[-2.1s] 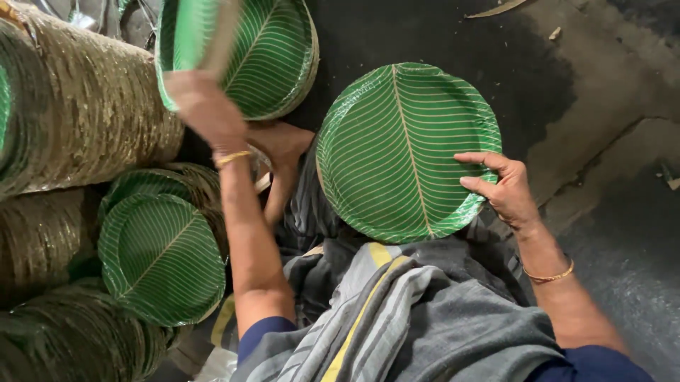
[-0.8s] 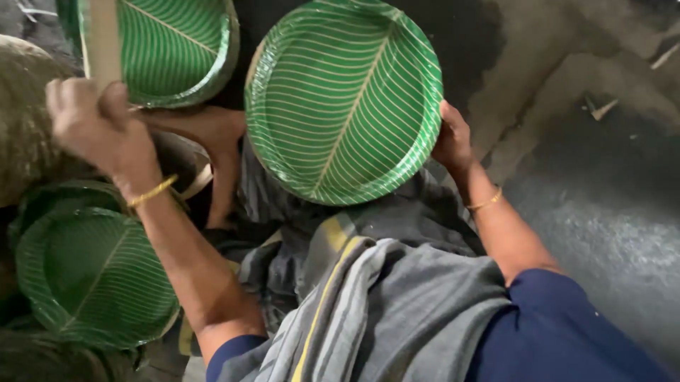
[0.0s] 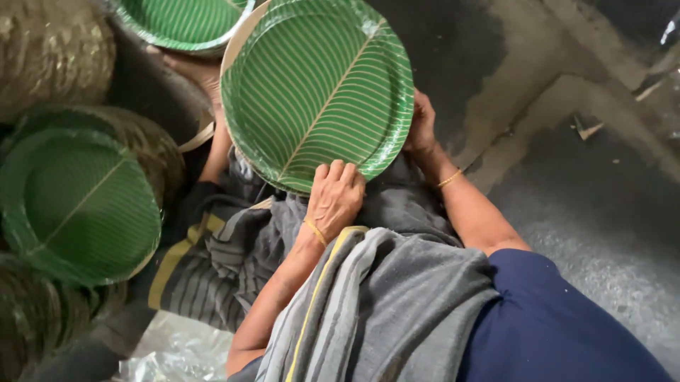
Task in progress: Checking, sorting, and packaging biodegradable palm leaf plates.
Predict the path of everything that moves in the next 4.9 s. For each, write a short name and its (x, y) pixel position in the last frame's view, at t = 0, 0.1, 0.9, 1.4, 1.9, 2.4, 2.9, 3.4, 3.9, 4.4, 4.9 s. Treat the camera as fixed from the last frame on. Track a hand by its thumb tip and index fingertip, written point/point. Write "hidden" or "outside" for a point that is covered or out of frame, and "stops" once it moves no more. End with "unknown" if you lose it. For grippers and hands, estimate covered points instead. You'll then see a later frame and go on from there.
stack of green leaf-pattern plates: (318, 93) (311, 90) (202, 151) (187, 157) (183, 160) (166, 171) (171, 171) (176, 168) (162, 156) (268, 97) (302, 90)
left hand: (358, 189)/(355, 181) (347, 188)/(341, 174) (235, 186)/(231, 195) (178, 226)/(170, 212) (222, 196)/(210, 185) (193, 214)/(178, 201) (221, 199)/(210, 186) (146, 249)/(117, 238) (224, 192)/(150, 175) (215, 147)/(199, 126) (255, 115)/(255, 109)
right hand: (413, 88)/(393, 89) (412, 76)/(387, 74) (208, 153)/(195, 107) (206, 160)/(191, 101) (207, 180)/(188, 115) (207, 167)/(186, 124) (221, 200)/(184, 128) (231, 165)/(200, 110) (211, 132)/(177, 96) (346, 73)/(331, 28) (360, 74)/(357, 29)

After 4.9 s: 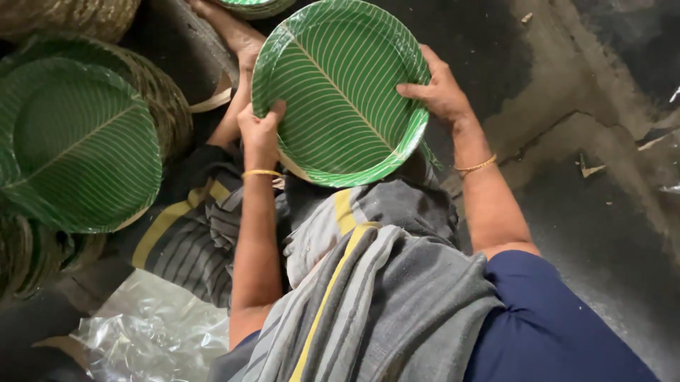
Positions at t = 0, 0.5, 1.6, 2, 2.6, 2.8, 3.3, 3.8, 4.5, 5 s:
stack of green leaf-pattern plates: (340, 93) (346, 103) (347, 105) (355, 102) (315, 134) (318, 133) (319, 139) stops
clear plastic bag: hidden hidden hidden hidden (181, 378) (192, 365) outside (188, 274) (202, 244) (200, 188)
left hand: (281, 105)/(281, 99) (284, 64)/(277, 63) (296, 121)/(292, 128) (311, 75)/(296, 82) (191, 332)/(156, 361) (191, 375)/(187, 377) (155, 377)/(137, 377) (269, 248)/(220, 245) (266, 233)/(232, 218) (239, 189)/(239, 191)
right hand: (398, 90)/(404, 46) (308, 149)/(310, 83) (324, 151)/(310, 94) (331, 180)/(304, 117) (309, 187)/(282, 126) (313, 182)/(284, 123) (218, 289)/(207, 269) (234, 210)/(237, 205) (262, 166)/(267, 166) (266, 155)/(275, 167)

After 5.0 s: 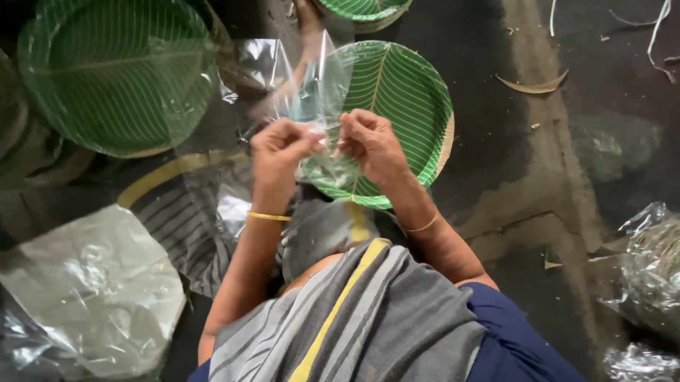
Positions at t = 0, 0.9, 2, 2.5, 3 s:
stack of green leaf-pattern plates: (377, 123) (377, 123) (377, 123) (377, 123) (392, 137)
clear plastic bag: (282, 117) (374, 112) (381, 44) (332, 74) (363, 95)
left hand: (312, 136)/(309, 138) (301, 118)/(332, 92) (305, 56)/(303, 45) (305, 83)/(308, 84) (331, 109)/(308, 109)
right hand: (346, 118)/(346, 133) (421, 99)/(413, 90) (445, 73)/(451, 72) unknown

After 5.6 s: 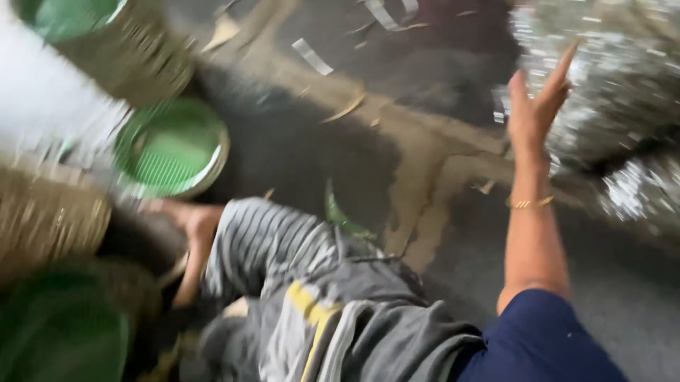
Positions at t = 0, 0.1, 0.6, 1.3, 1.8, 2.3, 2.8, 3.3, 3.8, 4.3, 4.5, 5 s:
stack of green leaf-pattern plates: hidden hidden (181, 126) (177, 120) (186, 211) (239, 226) (275, 232) (257, 243) (244, 240) (282, 240) (317, 200) (347, 201)
green leaf-pattern plate: (58, 334) (58, 334) (58, 334) (58, 334) (58, 334) (58, 334) (67, 335) (89, 273) hidden hidden hidden hidden
small bunch of green leaf-pattern plates: hidden hidden hidden hidden hidden hidden hidden hidden hidden (171, 136) (171, 136) (179, 119)
left hand: (154, 359)/(148, 359) (155, 336)/(149, 337) (190, 266)/(192, 268) (199, 167)/(194, 167) (242, 238)/(234, 246) (239, 300)/(227, 304) (159, 312)/(136, 311) (145, 327)/(144, 319) (261, 294)/(246, 281) (216, 236)/(215, 231) (198, 194)/(196, 192) (176, 163)/(179, 158)
right hand: (516, 83)/(571, 55) (445, 107)/(472, 86) (260, 235)/(249, 208) (256, 251)/(247, 229) (250, 200)/(227, 177) (314, 178)/(294, 147) (383, 164)/(386, 130) (301, 239)/(278, 207) (286, 236)/(276, 195) (324, 246)/(314, 232) (354, 228)/(352, 203) (384, 222)/(388, 191)

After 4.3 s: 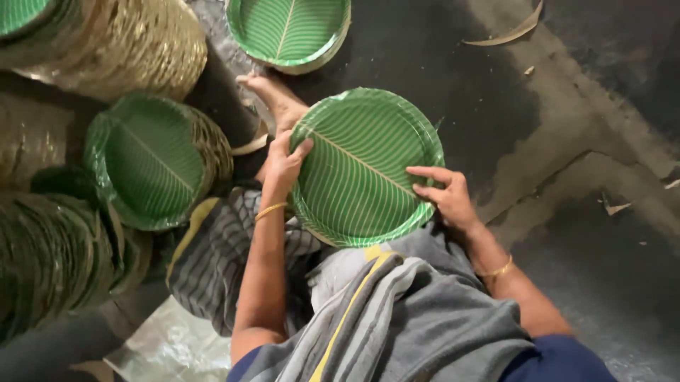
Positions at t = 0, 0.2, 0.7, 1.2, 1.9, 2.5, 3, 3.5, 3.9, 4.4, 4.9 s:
stack of green leaf-pattern plates: (367, 168) (419, 139) (452, 151) (453, 148) (450, 153) (443, 162) (435, 166) (412, 155) (373, 140) (313, 154) (268, 159)
small bunch of green leaf-pattern plates: (289, 16) (289, 16) outside outside outside (310, 5) outside outside hidden hidden hidden
left hand: (308, 141)/(308, 135) (304, 89)/(302, 87) (291, 46)/(295, 41) (317, 46)/(314, 45) outside (334, 73)/(327, 68) (324, 62)/(326, 59) outside/(212, 3) (386, 235)/(390, 223) (315, 230)/(314, 204) (281, 206)/(274, 198)
right hand: (415, 191)/(410, 173) (454, 184)/(463, 157) (491, 190)/(510, 158) (494, 188)/(508, 159) (494, 192)/(506, 163) (494, 196)/(501, 169) (490, 199)/(495, 170) (467, 186)/(485, 137) (437, 153)/(433, 145) (346, 184)/(342, 147) (283, 226)/(285, 165)

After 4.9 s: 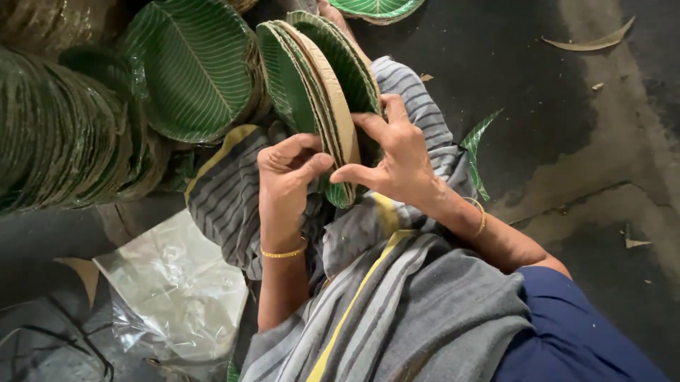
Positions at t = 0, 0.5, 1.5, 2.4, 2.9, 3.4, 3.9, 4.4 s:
stack of green leaf-pattern plates: (321, 104) (305, 113) (299, 120) (307, 114) (304, 116) (301, 115) (302, 119) (316, 120)
left hand: (331, 157)/(326, 146) (251, 180)/(250, 178) (280, 187)/(277, 184) (328, 168)/(320, 176) (330, 170)/(320, 181) (336, 174)/(316, 186) (332, 172)/(317, 181) (317, 177)/(309, 181)
right hand: (333, 177)/(350, 114) (329, 192)/(342, 128) (347, 168)/(353, 138) (334, 195)/(350, 149) (336, 194)/(352, 155) (345, 169)/(352, 154) (347, 179)/(352, 157) (373, 152)/(379, 147)

